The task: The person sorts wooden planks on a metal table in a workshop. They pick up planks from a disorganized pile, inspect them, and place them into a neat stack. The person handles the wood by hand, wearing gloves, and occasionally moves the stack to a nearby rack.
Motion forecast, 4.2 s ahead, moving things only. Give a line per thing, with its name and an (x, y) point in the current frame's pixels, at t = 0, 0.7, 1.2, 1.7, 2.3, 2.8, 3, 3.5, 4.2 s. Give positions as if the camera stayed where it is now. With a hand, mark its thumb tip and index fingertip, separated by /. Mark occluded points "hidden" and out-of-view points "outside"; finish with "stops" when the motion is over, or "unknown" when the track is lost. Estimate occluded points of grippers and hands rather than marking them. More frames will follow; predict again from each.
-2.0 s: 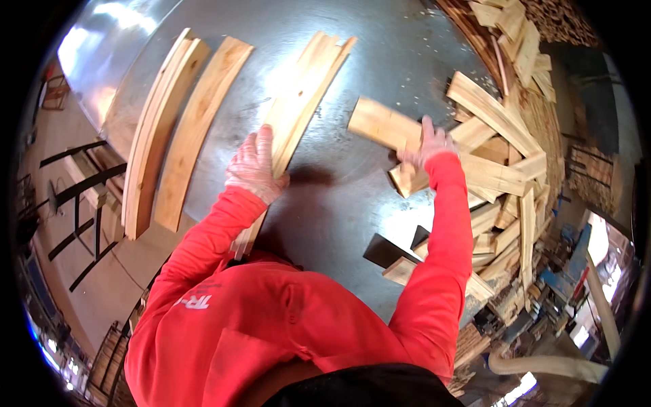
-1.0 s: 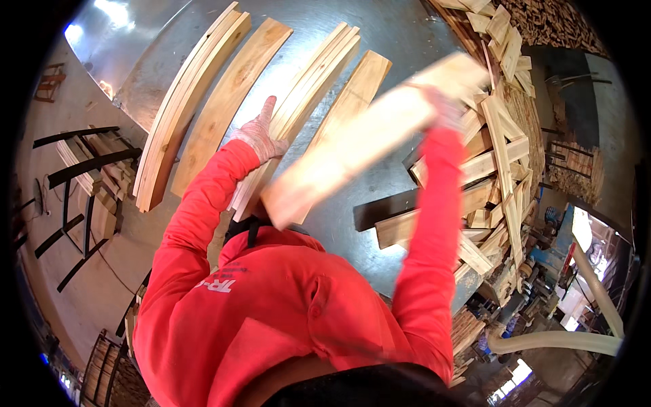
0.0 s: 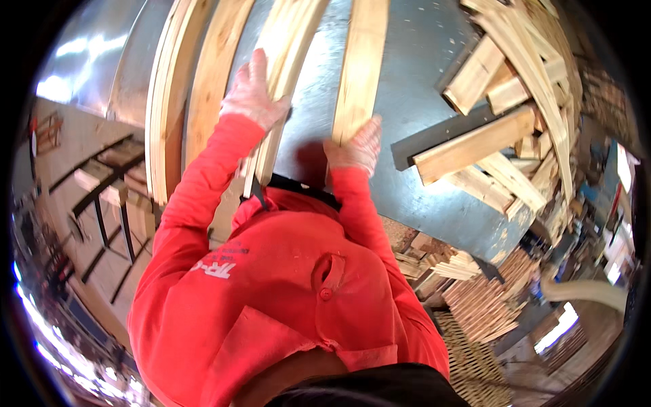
bundle of wooden planks: (280, 66) (300, 63) (307, 97) (374, 167) (301, 66) (197, 67) (198, 63) hidden (118, 41)
small stack of wooden planks: (169, 92) (169, 92) (169, 92) (169, 92) (169, 92) (153, 86) (171, 76) hidden (105, 47)
wide wooden plank: (212, 71) (212, 71) (212, 71) (212, 71) (206, 58) hidden hidden hidden hidden
pale wooden plank: (360, 71) (495, 293) (457, 273) hidden hidden hidden hidden hidden hidden
left hand: (286, 98)/(256, 53) (298, 52)/(260, 25) (324, 62)/(292, 43) (348, 149)/(338, 145) (234, 96)/(210, 78) (148, 99)/(147, 96) (164, 71)/(171, 74) unknown
right hand: (322, 144)/(373, 122) (460, 273)/(459, 273) (438, 260)/(437, 262) (467, 255)/(472, 244) (301, 117)/(355, 74) (214, 105)/(247, 66) (234, 38)/(255, 27) unknown

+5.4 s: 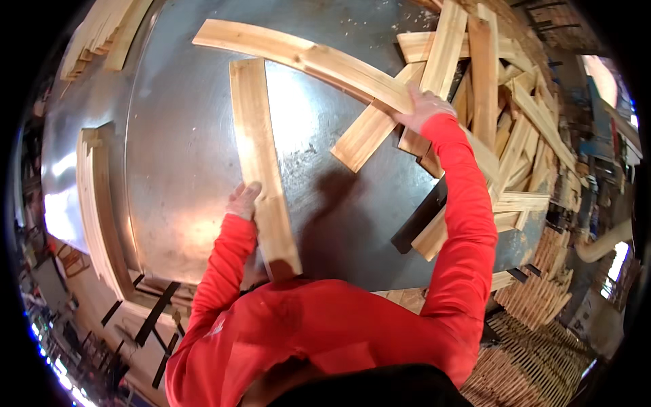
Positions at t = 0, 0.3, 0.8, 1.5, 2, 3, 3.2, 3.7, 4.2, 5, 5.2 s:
bundle of wooden planks: (259, 168) (295, 173) (278, 171) (312, 144) (302, 155) (217, 215) (228, 210) (221, 206) (204, 207) (116, 229) (123, 234)
pale wooden plank: (315, 61) (297, 53) (263, 165) hidden hidden hidden hidden hidden hidden hidden hidden
reddish wooden plank: (484, 76) (484, 76) (484, 76) (484, 76) (390, 72) (238, 237) (217, 242) hidden hidden hidden hidden
pale wooden plank: hidden hidden hidden hidden hidden hidden hidden hidden hidden (496, 146) (505, 128)
left hand: (251, 185)/(254, 183) (281, 176)/(282, 172) (274, 180)/(278, 174) (266, 168)/(279, 158) (303, 161)/(292, 151) (232, 179)/(195, 166) (252, 210)/(205, 189) (223, 205)/(234, 201) (258, 213)/(208, 194) (134, 246)/(115, 240) (219, 174)/(198, 151)
right hand: (395, 119)/(414, 85) (320, 92)/(331, 45) (358, 176)/(357, 137) (336, 172)/(357, 128) (376, 113)/(415, 92) (256, 241)/(274, 207) (261, 255)/(270, 214) (261, 248)/(273, 207) (273, 249)/(272, 211) (425, 189)/(455, 181) (447, 146)/(484, 158)

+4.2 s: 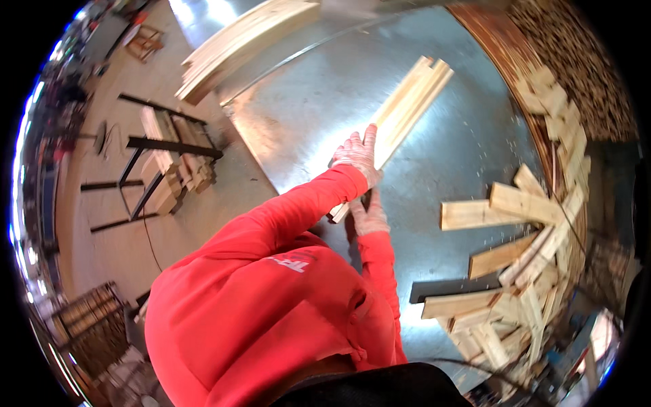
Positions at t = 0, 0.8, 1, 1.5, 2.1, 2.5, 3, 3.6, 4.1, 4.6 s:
bundle of wooden planks: (392, 127) (276, 52) (288, 61) hidden hidden hidden hidden hidden hidden hidden
pale wooden plank: hidden (524, 279) (531, 279) (534, 270) hidden hidden hidden hidden hidden hidden
knotty wooden plank: (526, 205) (526, 205) (526, 205) (531, 217) hidden hidden hidden hidden hidden hidden
pale wooden plank: (478, 214) (478, 214) (478, 214) (484, 221) (470, 215) (470, 215) (470, 215) (470, 215) (470, 215) (458, 177)
bundle of knotty planks: hidden hidden hidden hidden (440, 219) (434, 234) (433, 233) (430, 230) (432, 234) (422, 212)
knotty wooden plank: hidden hidden hidden (551, 255) (515, 200) (468, 228) (470, 220) (466, 207) hidden hidden
streaked wooden plank: hidden hidden hidden hidden hidden hidden (546, 291) (502, 230) (429, 242) (423, 216)
streaked wooden plank: hidden hidden hidden hidden hidden hidden hidden (535, 259) (493, 194) (494, 213)
left hand: (378, 173)/(365, 126) (252, 79)/(245, 58) (376, 125)/(380, 100) (496, 226)/(500, 198) (428, 249)/(428, 245) (431, 250)/(429, 243) (428, 251)/(423, 242) (428, 249)/(424, 249) (433, 247)/(436, 242) (438, 211)/(428, 197)
right hand: (353, 203)/(377, 184) (469, 268)/(485, 282) (489, 263)/(500, 291) (480, 276)/(497, 274) (497, 249)/(524, 235) (495, 279)/(516, 285) (524, 294)/(537, 310) (486, 260)/(509, 253) (507, 247)/(526, 226) (424, 268)/(465, 249)

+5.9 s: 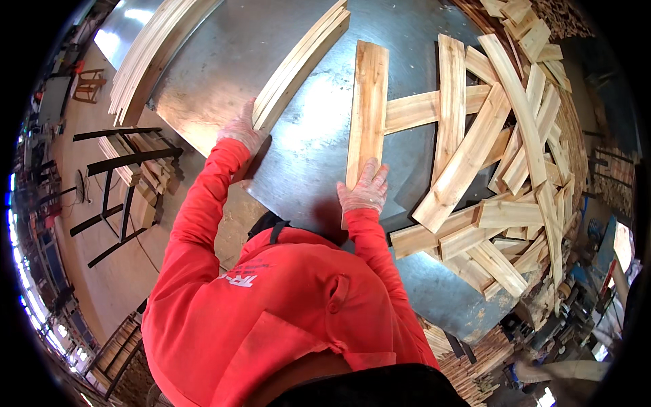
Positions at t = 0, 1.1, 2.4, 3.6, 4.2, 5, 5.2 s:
bundle of knotty planks: (285, 81) (277, 75) (290, 103) (204, 46) (175, 44) stops
pale wooden plank: (367, 122) (289, 89) hidden hidden hidden hidden hidden
knotty wooden plank: hidden hidden (402, 142) (406, 130) (408, 133) (274, 42) (442, 98)
left hand: (265, 131)/(250, 100) (259, 132)/(245, 109) (275, 147)/(297, 142) (188, 103)/(181, 87) (171, 83)/(172, 71) (267, 95)/(264, 88) (361, 137)/(371, 133)
right hand: (339, 185)/(374, 159) (460, 87)/(488, 86) (289, 179)/(286, 184) (411, 162)/(443, 155) (412, 162)/(443, 155) (276, 157)/(310, 127) (346, 171)/(393, 161)

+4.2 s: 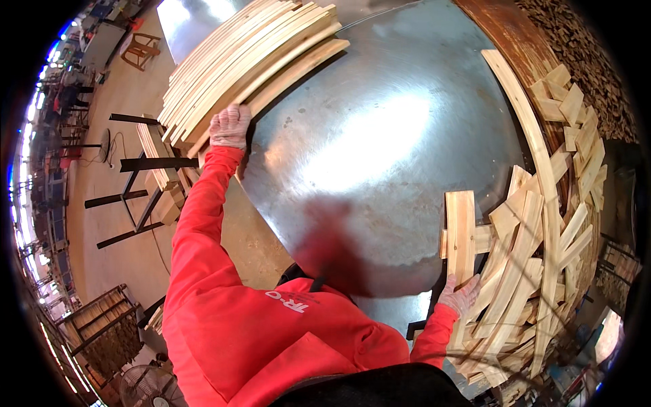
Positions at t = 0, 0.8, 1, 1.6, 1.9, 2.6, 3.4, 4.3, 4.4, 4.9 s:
knotty wooden plank: (461, 259) (398, 175) (507, 280) outside outside hidden hidden hidden hidden hidden
bundle of wooden planks: hidden hidden hidden hidden hidden (423, 252) (374, 153) (361, 143) (372, 143) (393, 131)
long wooden plank: (549, 193) (549, 193) (549, 193) (549, 193) (549, 193) (549, 193) (487, 139) hidden hidden hidden
wide wooden plank: hidden hidden hidden hidden hidden hidden hidden (476, 161) (458, 148) (411, 132)
left hand: (241, 119)/(245, 105) (355, 196)/(351, 181) (428, 269)/(434, 259) (481, 232)/(469, 222) (487, 269)/(478, 260) (412, 262)/(399, 251) (366, 174)/(369, 170) (352, 181)/(358, 171) (357, 166)/(367, 163) (386, 167)/(394, 149)
right hand: (453, 276)/(479, 276) (349, 263)/(385, 239) (405, 292)/(443, 289) outside (387, 396)/(383, 398) (439, 395)/(446, 394) (405, 126)/(422, 115) (456, 167)/(444, 144) (426, 180)/(413, 151) (468, 84)/(502, 74)

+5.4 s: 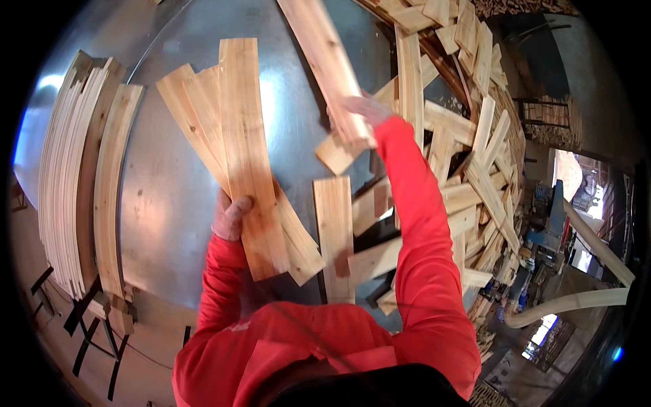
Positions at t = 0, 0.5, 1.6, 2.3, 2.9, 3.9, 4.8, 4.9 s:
bundle of wooden planks: (236, 168) (264, 196) (266, 187) (258, 179) (267, 199) (262, 182) (261, 196) (263, 197)
pale wooden plank: (328, 66) (298, 212) hidden hidden hidden hidden hidden hidden
pale wooden plank: hidden hidden (352, 198) (275, 179) hidden hidden hidden hidden
streaked wooden plank: hidden (424, 139) (424, 139) (408, 98) (377, 181) (293, 172) hidden hidden
long wooden plank: hidden (497, 212) (497, 212) (497, 212) (497, 212) (424, 158) hidden hidden
left hand: (248, 201)/(253, 167) (279, 236)/(223, 192) (272, 245)/(225, 212) (264, 250)/(220, 217) (278, 250)/(239, 214) (276, 259)/(233, 231) (273, 253)/(235, 226) (273, 251)/(235, 224)
right hand: (344, 104)/(342, 92) (260, 289)/(268, 244) (358, 225)/(351, 214) (350, 121)/(396, 110) (336, 226)/(377, 210) (402, 179)/(434, 150) (425, 209)/(442, 205) (434, 209)/(461, 214)

